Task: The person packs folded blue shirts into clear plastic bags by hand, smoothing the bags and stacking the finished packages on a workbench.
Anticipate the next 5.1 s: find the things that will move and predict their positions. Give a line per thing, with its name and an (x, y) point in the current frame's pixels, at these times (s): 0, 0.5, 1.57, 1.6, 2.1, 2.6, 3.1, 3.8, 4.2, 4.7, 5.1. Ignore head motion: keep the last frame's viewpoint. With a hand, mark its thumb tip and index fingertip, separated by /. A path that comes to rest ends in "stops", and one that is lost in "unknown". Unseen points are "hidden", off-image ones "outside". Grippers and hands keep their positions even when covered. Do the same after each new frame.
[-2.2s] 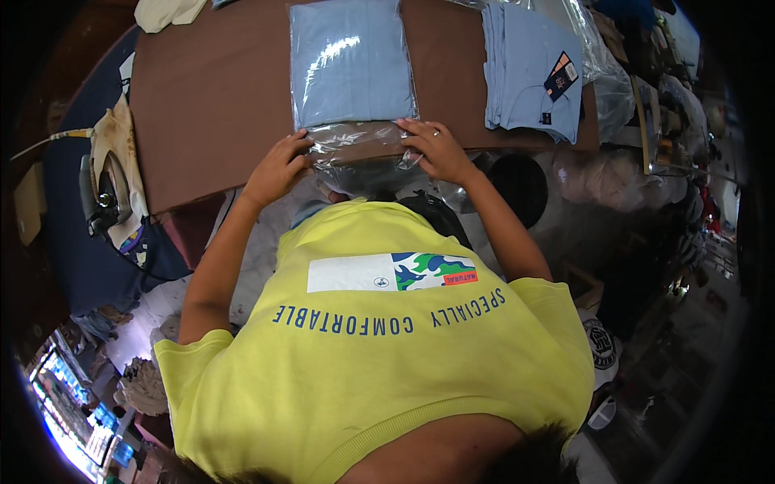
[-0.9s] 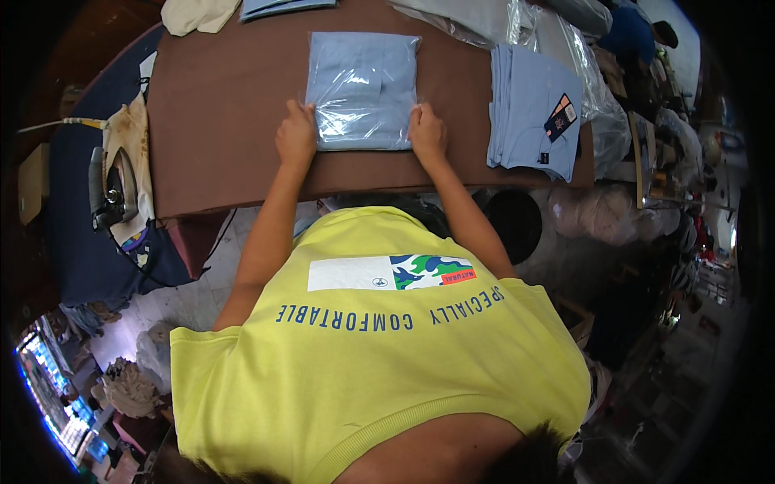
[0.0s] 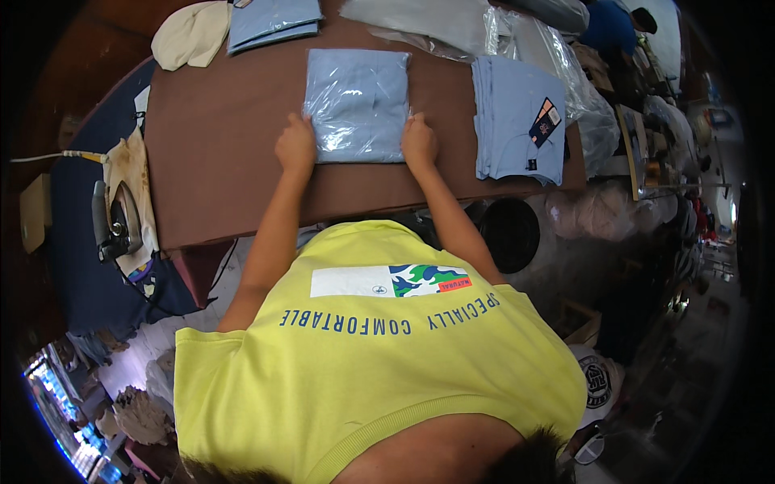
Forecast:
folded blue shirt in clear bag: (356, 105) (358, 103) (371, 125) (378, 130) (373, 135) (371, 127) (340, 94) outside stops
crumpled clear plastic bag: (424, 44) (424, 44) (424, 44) (424, 44) (424, 44) (424, 44) (424, 44) (410, 40) (394, 62) (397, 66) (395, 60)
left hand: (309, 117)/(297, 126) (311, 124)/(319, 109) (314, 116)/(309, 122) (319, 108)/(312, 119) (379, 125)/(370, 99) (375, 117)/(364, 90) (308, 117)/(291, 102) (370, 42)/(373, 29) (392, 44)/(396, 32) (392, 61)/(394, 48) (425, 43)/(426, 20)
right hand: (410, 118)/(414, 121) (404, 123)/(395, 111) (442, 88)/(442, 102) (439, 85)/(439, 96) (385, 125)/(388, 97) (381, 116)/(385, 90) (379, 102)/(393, 71) (407, 64)/(404, 61) (427, 43)/(436, 39) (432, 43)/(439, 45) (476, 5)/(470, 8)

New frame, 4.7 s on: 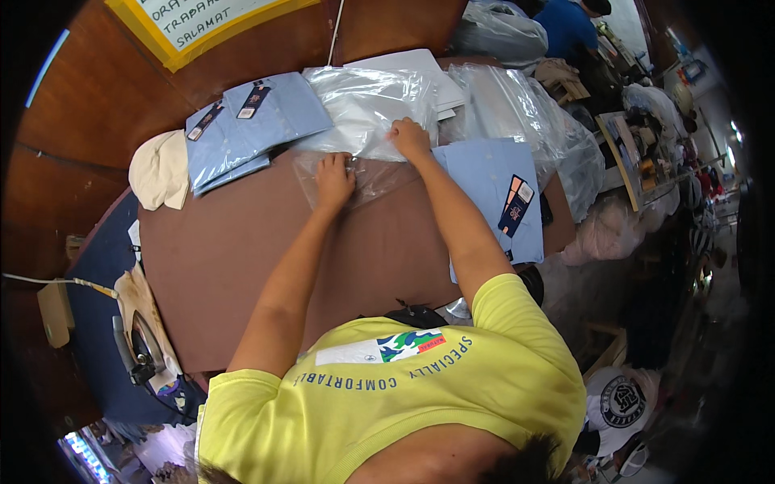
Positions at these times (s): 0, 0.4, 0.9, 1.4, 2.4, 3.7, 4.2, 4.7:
folded blue shirt with tag: (496, 197) (496, 197) (496, 197) (496, 197) (496, 197) (487, 196) (447, 201) (330, 273)
clear plastic bag: (369, 111) (379, 103) (474, 107) (501, 100) (588, 141) (541, 170) (486, 167) (381, 208)
left hand: (349, 172)/(347, 156) (374, 148)/(367, 123) (412, 167)/(435, 143) (411, 140)/(413, 116) (411, 148)/(405, 128) (480, 249)/(456, 234) (422, 255)/(402, 229) (296, 327)/(260, 308)
right hand: (386, 135)/(394, 134) (413, 89)/(409, 94) (497, 169)/(538, 145) (514, 108)/(511, 106) (621, 157)/(617, 155) (535, 217)/(532, 218) (498, 223)/(495, 223) (403, 258)/(399, 260)

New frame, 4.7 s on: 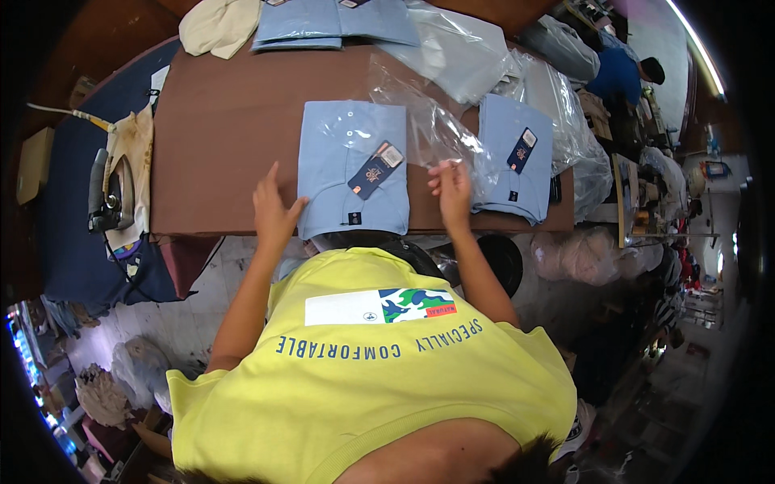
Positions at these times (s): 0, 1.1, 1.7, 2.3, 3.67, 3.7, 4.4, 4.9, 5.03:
clear plastic bag: (430, 121) (338, 52) (344, 58) (354, 58) (356, 87) (355, 88) (347, 143) (347, 153) (347, 154)
left hand: (304, 201)/(277, 167) (310, 91)/(307, 84) (301, 84)/(298, 80) (314, 100)/(308, 91) (299, 126)/(299, 129) (299, 130)/(299, 132) (300, 217)/(294, 211) (295, 237)/(307, 209) (300, 239)/(311, 214)
right hand: (444, 162)/(436, 166) (390, 84)/(405, 89) (395, 71)/(392, 78) (403, 98)/(412, 98) (400, 144)/(409, 134) (401, 145)/(409, 135) (403, 210)/(406, 199) (407, 225)/(407, 190) (400, 232)/(396, 195)

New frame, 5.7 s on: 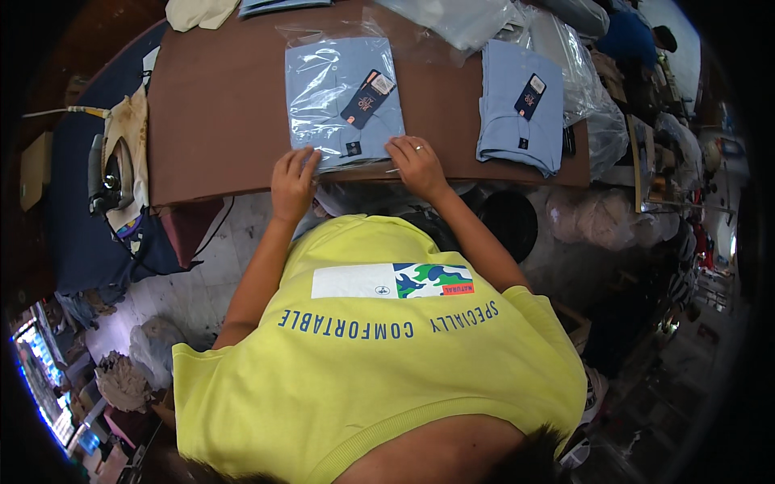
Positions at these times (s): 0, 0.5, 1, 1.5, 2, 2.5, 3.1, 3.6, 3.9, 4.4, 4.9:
folded blue shirt with tag: (344, 102) (342, 88) (347, 84) (339, 79) (347, 81) (367, 66) (352, 64) (344, 69) (349, 71) (350, 73) (351, 80)
clear plastic bag: (344, 100) (342, 91) (347, 88) (339, 86) (349, 90) (369, 75) (355, 77) (345, 85) (348, 85) stops
left hand: (309, 169)/(318, 153) (312, 149)/(316, 139) (307, 153)/(311, 140) (295, 163)/(293, 142) (311, 143)/(297, 116) (311, 116)/(322, 125) (322, 157)/(308, 134) (305, 129)/(299, 100) (364, 123)/(370, 93) (363, 125)/(369, 95) (379, 116)/(390, 96)
right hand: (400, 158)/(389, 143) (389, 147)/(386, 140) (393, 143)/(389, 132) (397, 155)/(392, 147) (385, 107)/(387, 100) (337, 138)/(330, 113) (341, 112)/(327, 96) (335, 164)/(335, 156) (340, 174)/(338, 170) (395, 149)/(388, 137) (378, 155)/(377, 148)

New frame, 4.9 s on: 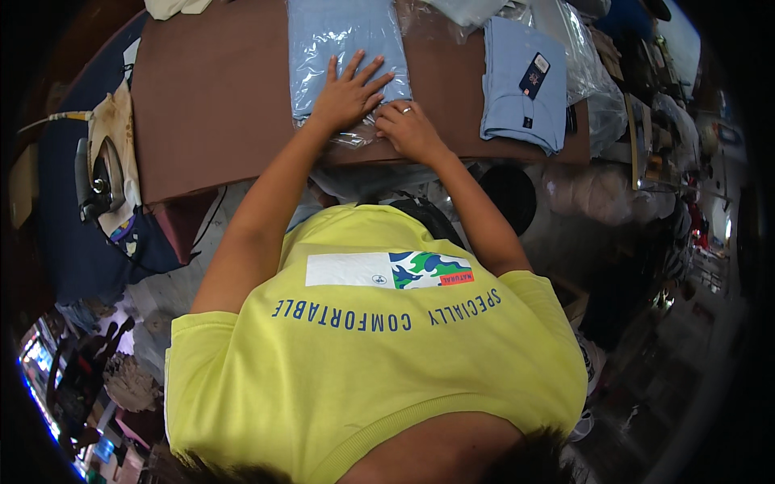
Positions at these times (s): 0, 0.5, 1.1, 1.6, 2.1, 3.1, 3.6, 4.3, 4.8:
folded blue shirt with tag: (349, 57) (345, 54) (345, 57) (345, 55) (349, 70) (352, 68) (353, 65) (347, 87) (345, 130)
clear plastic bag: (349, 68) (348, 72) (347, 74) (347, 69) (349, 82) (352, 68) (353, 65) (347, 87) (345, 130)
left hand: (380, 94)/(391, 73) (380, 95)/(389, 70) (308, 173)/(313, 163) (296, 178)/(296, 150) (303, 168)/(306, 159) (298, 79)/(286, 87) (300, 77)/(286, 82) (297, 113)/(300, 97) (282, 162)/(291, 142)
right hand: (380, 134)/(379, 127) (404, 167)/(399, 154) (336, 125)/(322, 101) (353, 140)/(338, 105) (411, 167)/(391, 143) (407, 81)/(411, 86) (404, 78)/(414, 79) (417, 112)/(397, 87) (404, 136)/(397, 121)

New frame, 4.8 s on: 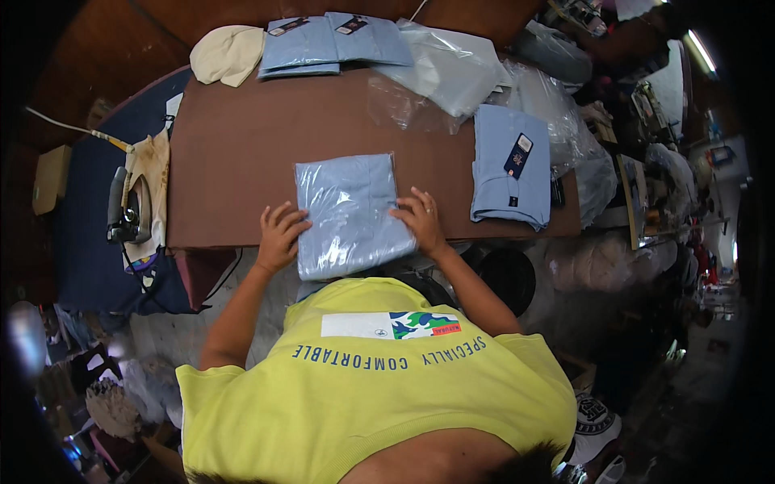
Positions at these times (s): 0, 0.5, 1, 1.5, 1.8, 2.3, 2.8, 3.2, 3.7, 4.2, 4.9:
folded blue shirt with tag: (352, 214) (356, 176) (356, 184) (358, 180) (360, 174) (349, 151) (331, 36) stops
clear plastic bag: (352, 214) (356, 176) (356, 184) (358, 180) (360, 174) (349, 151) (331, 36) stops
left hand: (295, 236)/(304, 219) (319, 157)/(306, 147) (362, 173)/(358, 150) (363, 172)/(358, 149) (339, 169)/(315, 142) (313, 177)/(297, 150) (293, 132)/(281, 115) (408, 187)/(409, 175) (481, 191)/(473, 192) (478, 192)/(469, 190) (481, 199)/(471, 195)
right hand: (403, 221)/(396, 208) (393, 148)/(403, 136) (368, 173)/(373, 146) (369, 171)/(373, 147) (386, 169)/(401, 145) (386, 171)/(392, 146) (440, 123)/(449, 110) (529, 191)/(543, 193) (532, 194)/(533, 199) (535, 192)/(533, 193) (542, 194)/(541, 191)

